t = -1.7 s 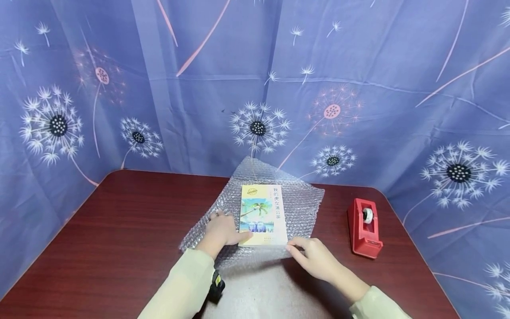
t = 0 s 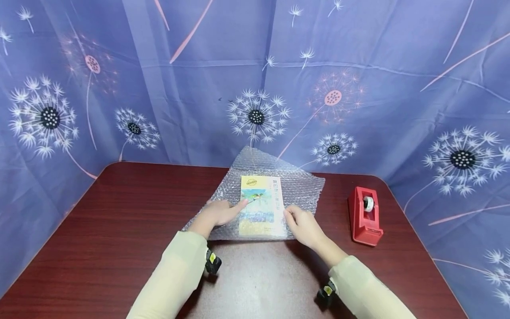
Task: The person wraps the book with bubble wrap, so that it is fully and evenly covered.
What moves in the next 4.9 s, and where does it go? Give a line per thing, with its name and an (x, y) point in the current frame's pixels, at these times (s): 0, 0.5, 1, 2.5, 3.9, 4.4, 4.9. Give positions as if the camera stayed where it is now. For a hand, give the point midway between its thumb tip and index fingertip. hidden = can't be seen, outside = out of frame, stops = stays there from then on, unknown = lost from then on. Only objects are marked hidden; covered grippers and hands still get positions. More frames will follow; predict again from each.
left hand: (243, 204) (244, 214) (243, 217) (243, 214) (263, 222) stops
right hand: (287, 214) (286, 212) (285, 212) (268, 226) (270, 225) (296, 207) (324, 207)

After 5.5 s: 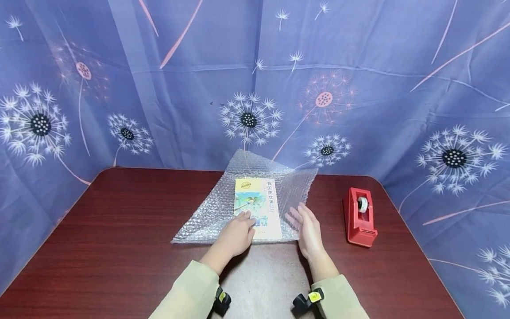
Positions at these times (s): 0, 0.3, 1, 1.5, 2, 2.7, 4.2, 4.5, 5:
left hand: (258, 225) (258, 224) (258, 224) (258, 224) (258, 224) (257, 223) (242, 219) (226, 211) (203, 212)
right hand: (302, 205) (295, 205) (289, 204) (279, 209) (272, 209) (264, 214) unknown

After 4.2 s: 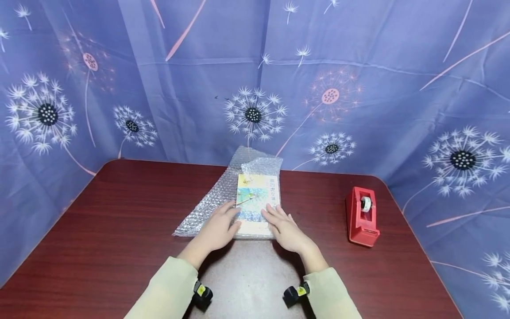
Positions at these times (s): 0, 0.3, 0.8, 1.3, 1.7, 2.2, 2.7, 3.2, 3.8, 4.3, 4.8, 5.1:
clear bubble wrap sheet: (245, 198) (244, 199) (244, 199) (245, 198) (245, 199) (245, 198) (245, 198) (249, 198) (252, 197) stops
left hand: (243, 215) (228, 206) (205, 206) (192, 200) (189, 203) (202, 206) (216, 214) (229, 218) (232, 217) (230, 212) (239, 217) (241, 218)

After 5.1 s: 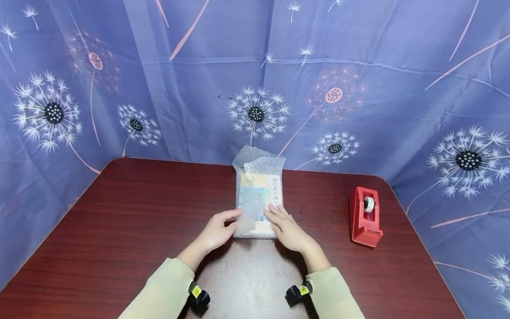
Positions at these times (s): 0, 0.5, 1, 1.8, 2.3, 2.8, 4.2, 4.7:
left hand: (243, 217) (246, 219) (250, 221) (253, 224) (253, 224) (252, 226) (249, 200) (251, 202)

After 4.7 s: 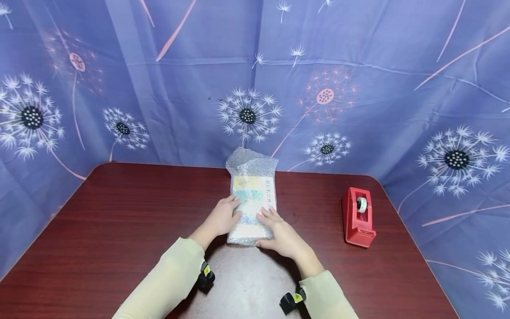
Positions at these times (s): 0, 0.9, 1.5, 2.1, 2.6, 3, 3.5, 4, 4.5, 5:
clear bubble wrap sheet: (253, 199) (250, 206) (249, 207) (250, 206) (250, 207) (250, 207) (250, 206) (250, 207) (250, 206) (251, 212)
book with colorful cover: (253, 207) (251, 217) (251, 218) hidden hidden hidden (252, 218) stops
left hand: (244, 205) (242, 216) (246, 179) (246, 182) (243, 180) (242, 191) (240, 191) (241, 186) (230, 176) (241, 185)
right hand: (259, 228) (256, 239) (257, 238) unknown

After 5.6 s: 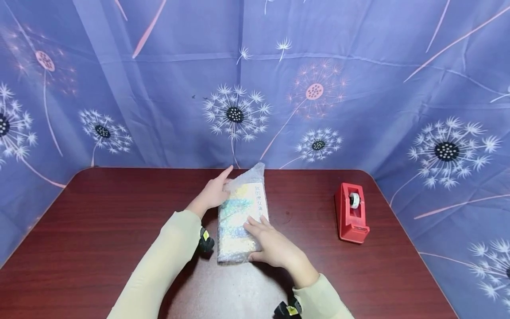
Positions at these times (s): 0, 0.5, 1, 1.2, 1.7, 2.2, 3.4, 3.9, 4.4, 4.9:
left hand: (234, 181) (239, 176) (244, 188) (247, 187) (255, 184) (258, 192) (254, 199) (254, 199) (254, 198) (253, 190)

